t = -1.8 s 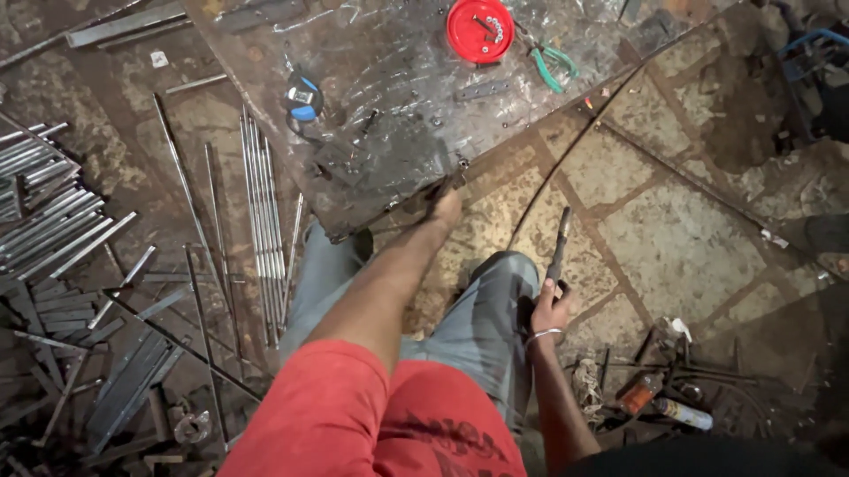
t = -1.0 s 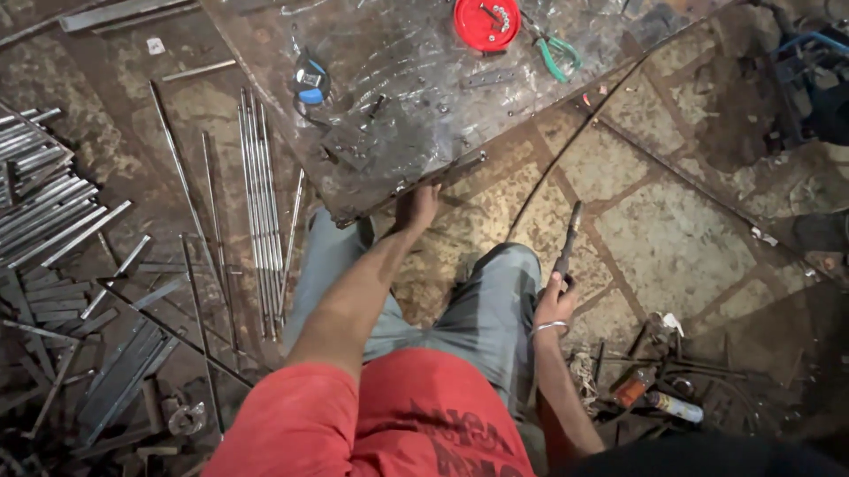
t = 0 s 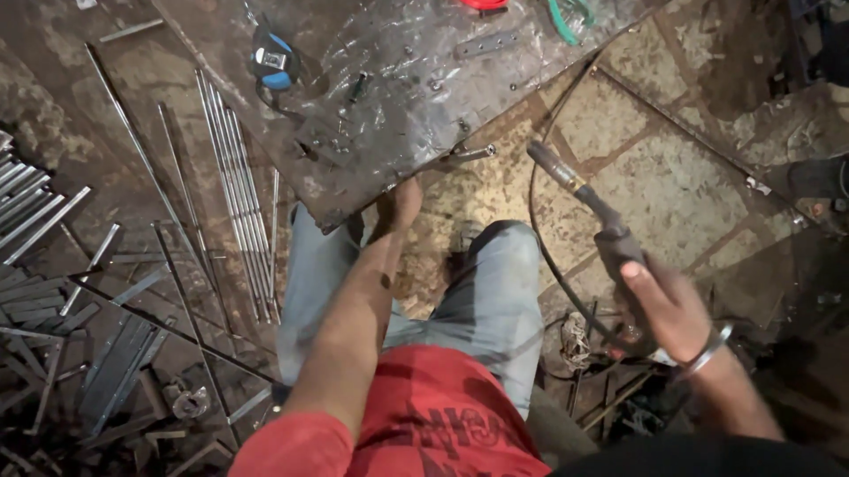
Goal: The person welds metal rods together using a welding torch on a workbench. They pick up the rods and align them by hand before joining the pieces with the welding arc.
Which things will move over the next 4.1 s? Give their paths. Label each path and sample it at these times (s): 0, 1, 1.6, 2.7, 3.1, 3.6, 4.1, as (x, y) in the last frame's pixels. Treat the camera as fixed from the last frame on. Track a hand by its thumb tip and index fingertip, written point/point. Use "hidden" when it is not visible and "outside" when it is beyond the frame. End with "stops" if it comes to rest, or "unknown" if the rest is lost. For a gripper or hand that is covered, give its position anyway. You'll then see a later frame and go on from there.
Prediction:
short metal rod: (458, 158) (461, 173) (458, 172) (465, 174) stops
left hand: (418, 170)/(407, 150) (409, 170)/(408, 164) (417, 174)/(410, 161) (416, 184)/(412, 173) (416, 179)/(412, 170) (411, 195)/(406, 172) (419, 184)/(416, 173)
right hand: (632, 268)/(620, 276) (621, 258)/(621, 279) (618, 258)/(599, 256) (617, 260)/(611, 283) (625, 258)/(619, 277) (618, 261)/(608, 280) (621, 262)/(610, 263)

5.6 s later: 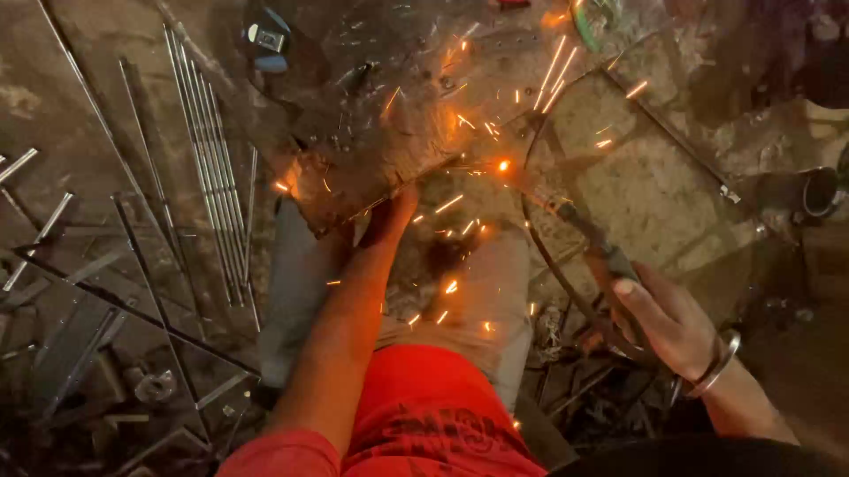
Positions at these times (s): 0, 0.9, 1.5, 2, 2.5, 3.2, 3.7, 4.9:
right hand: (623, 279)/(614, 293) (625, 277)/(613, 292) (622, 283)/(596, 266) (629, 276)/(614, 269) (626, 272)/(614, 277) (628, 275)/(604, 264) (628, 276)/(617, 291) (619, 270)/(604, 279)

